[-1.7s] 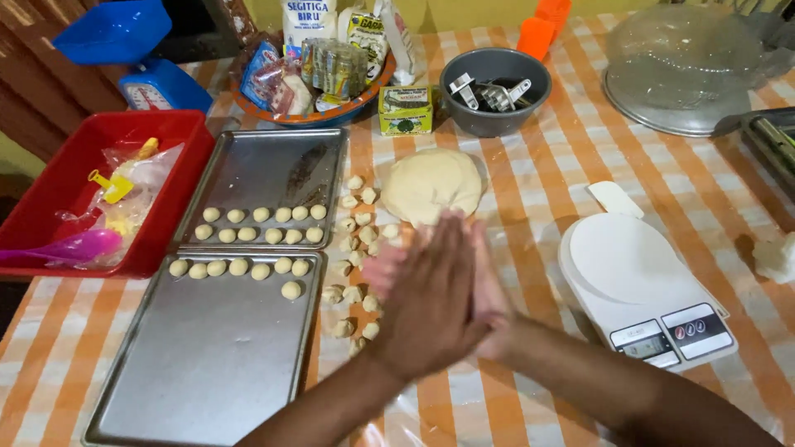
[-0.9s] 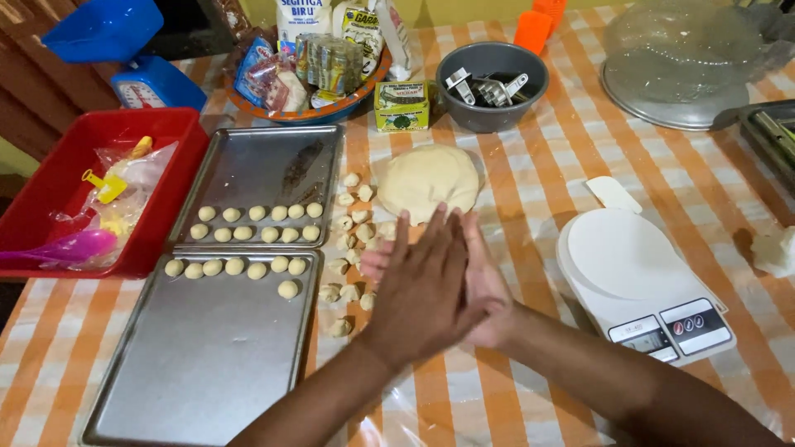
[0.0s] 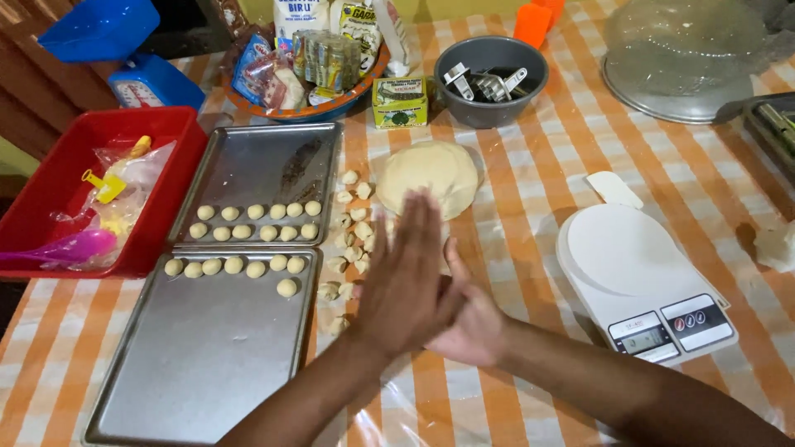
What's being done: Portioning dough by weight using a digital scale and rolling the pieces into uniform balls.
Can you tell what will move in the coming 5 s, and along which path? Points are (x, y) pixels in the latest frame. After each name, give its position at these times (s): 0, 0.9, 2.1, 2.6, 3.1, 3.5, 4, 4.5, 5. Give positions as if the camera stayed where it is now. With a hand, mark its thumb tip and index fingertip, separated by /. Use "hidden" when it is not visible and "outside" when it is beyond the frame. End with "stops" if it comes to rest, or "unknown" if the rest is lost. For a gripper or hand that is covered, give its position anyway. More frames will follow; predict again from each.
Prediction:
small smooth dough ball: hidden (449, 273) hidden hidden hidden hidden hidden hidden (430, 257)
left hand: (478, 281)/(436, 203) (486, 301)/(446, 224) (339, 271)/(335, 266) stops
right hand: (450, 238)/(369, 266) (488, 197)/(408, 226) (455, 268)/(429, 253) (419, 295)/(413, 264) (426, 293)/(425, 263) (409, 303)/(410, 267) (414, 297)/(422, 256) (411, 304)/(415, 256) (429, 272)/(431, 233)

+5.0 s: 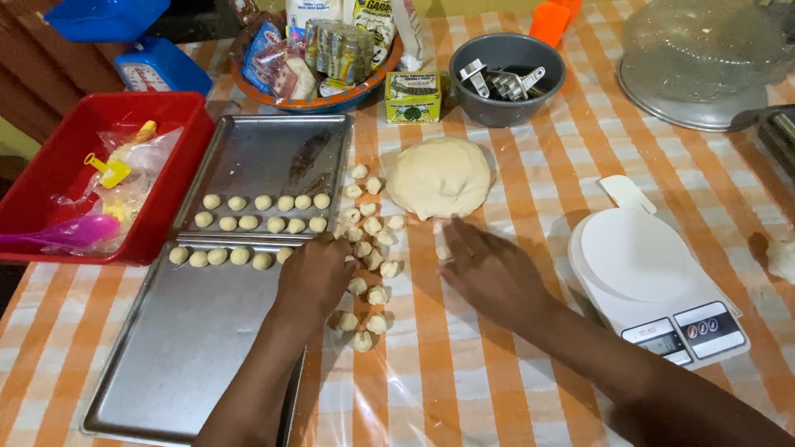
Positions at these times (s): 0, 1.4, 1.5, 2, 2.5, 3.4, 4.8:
small smooth dough ball: (443, 253) hidden hidden hidden (435, 257) (344, 256) (271, 279)
left hand: (349, 266)/(346, 259) (350, 268)/(346, 261) (350, 267)/(346, 260) (353, 267)/(348, 257) (378, 271)/(376, 257) (367, 254)/(373, 237) (274, 285)/(285, 272)
right hand: (442, 268)/(446, 229) (417, 292)/(428, 267) (433, 276)/(441, 263) (420, 290)/(422, 263) (435, 275)/(432, 239) (440, 277)/(435, 260) (391, 281)/(388, 269)

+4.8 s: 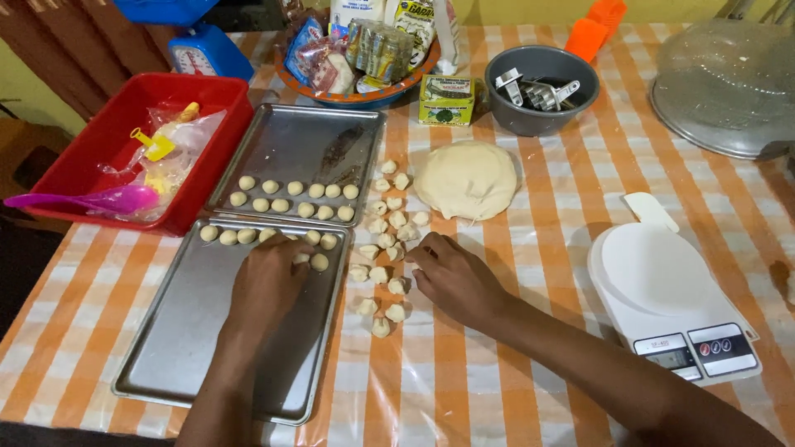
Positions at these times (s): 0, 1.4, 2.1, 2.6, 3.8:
left hand: (302, 264)/(314, 253) (361, 242)/(373, 231) (366, 238)/(378, 233) (369, 238)/(375, 235) (342, 245)/(364, 226)
right hand: (414, 271)/(412, 259) (479, 286)/(463, 260) (446, 320)/(461, 278) (445, 310)/(449, 255) (458, 312)/(465, 280)

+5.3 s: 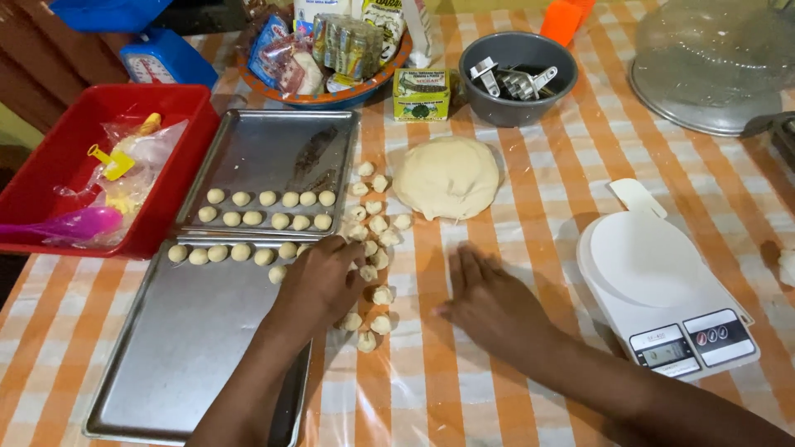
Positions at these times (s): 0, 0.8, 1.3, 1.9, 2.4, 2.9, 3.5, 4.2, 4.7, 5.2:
left hand: (355, 275)/(359, 268) (352, 262)/(359, 259) (352, 272)/(355, 271) (357, 256)/(362, 262) (350, 259)/(352, 252) (348, 259)/(350, 259) (357, 263)/(352, 255) (355, 260)/(347, 261) stops
right hand: (439, 315)/(453, 260) (424, 324)/(431, 270) (434, 302)/(444, 259) (416, 329)/(419, 276) (435, 303)/(446, 255) (448, 328)/(448, 324) (438, 299)/(451, 245) (436, 302)/(453, 255) (428, 326)/(443, 278) (436, 313)/(443, 276)

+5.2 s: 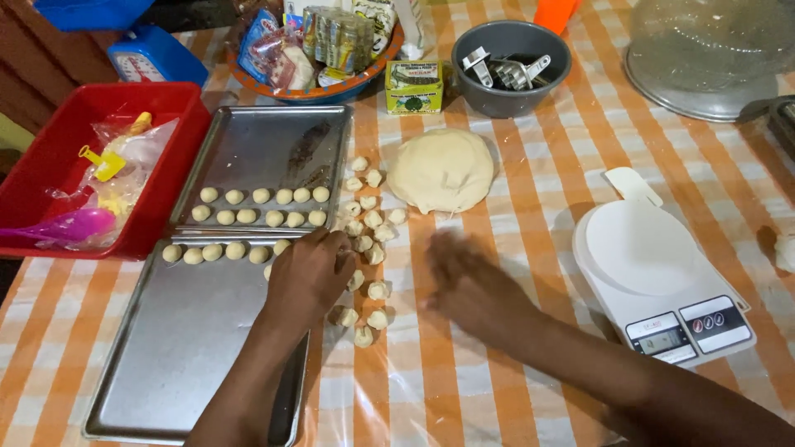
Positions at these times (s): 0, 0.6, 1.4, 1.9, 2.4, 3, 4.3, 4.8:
right hand: (433, 306)/(439, 270) (429, 321)/(441, 272) (418, 324)/(421, 270) (430, 296)/(445, 254) (443, 308)/(464, 250) (416, 324)/(421, 272) (427, 284)/(443, 237) (435, 287)/(455, 239)

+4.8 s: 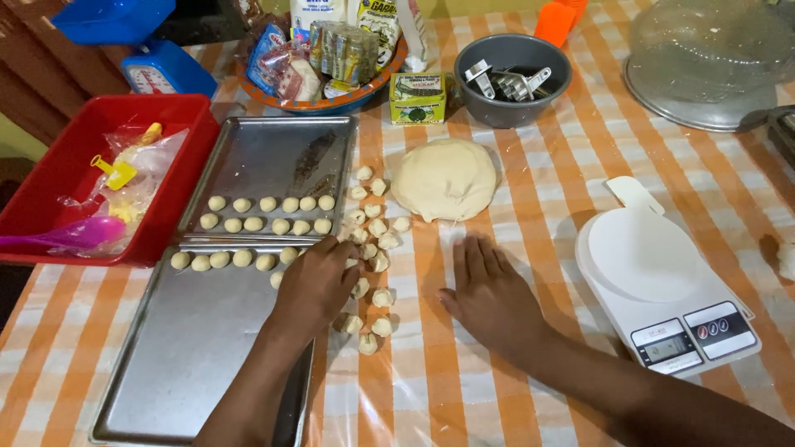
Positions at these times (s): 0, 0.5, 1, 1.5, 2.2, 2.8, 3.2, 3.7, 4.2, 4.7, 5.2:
small dough piece: hidden hidden (453, 261) hidden hidden hidden (479, 243) (473, 252) (470, 240) (458, 247) hidden
right hand: (438, 294)/(458, 247) (444, 297)/(455, 257) (438, 293)/(448, 261) (443, 294)/(448, 274) (448, 287)/(443, 261) (466, 274)/(454, 263) (483, 214)/(471, 251) (465, 221)/(446, 237) (478, 214)/(457, 248) (445, 254)/(437, 237) (433, 307)/(444, 245)

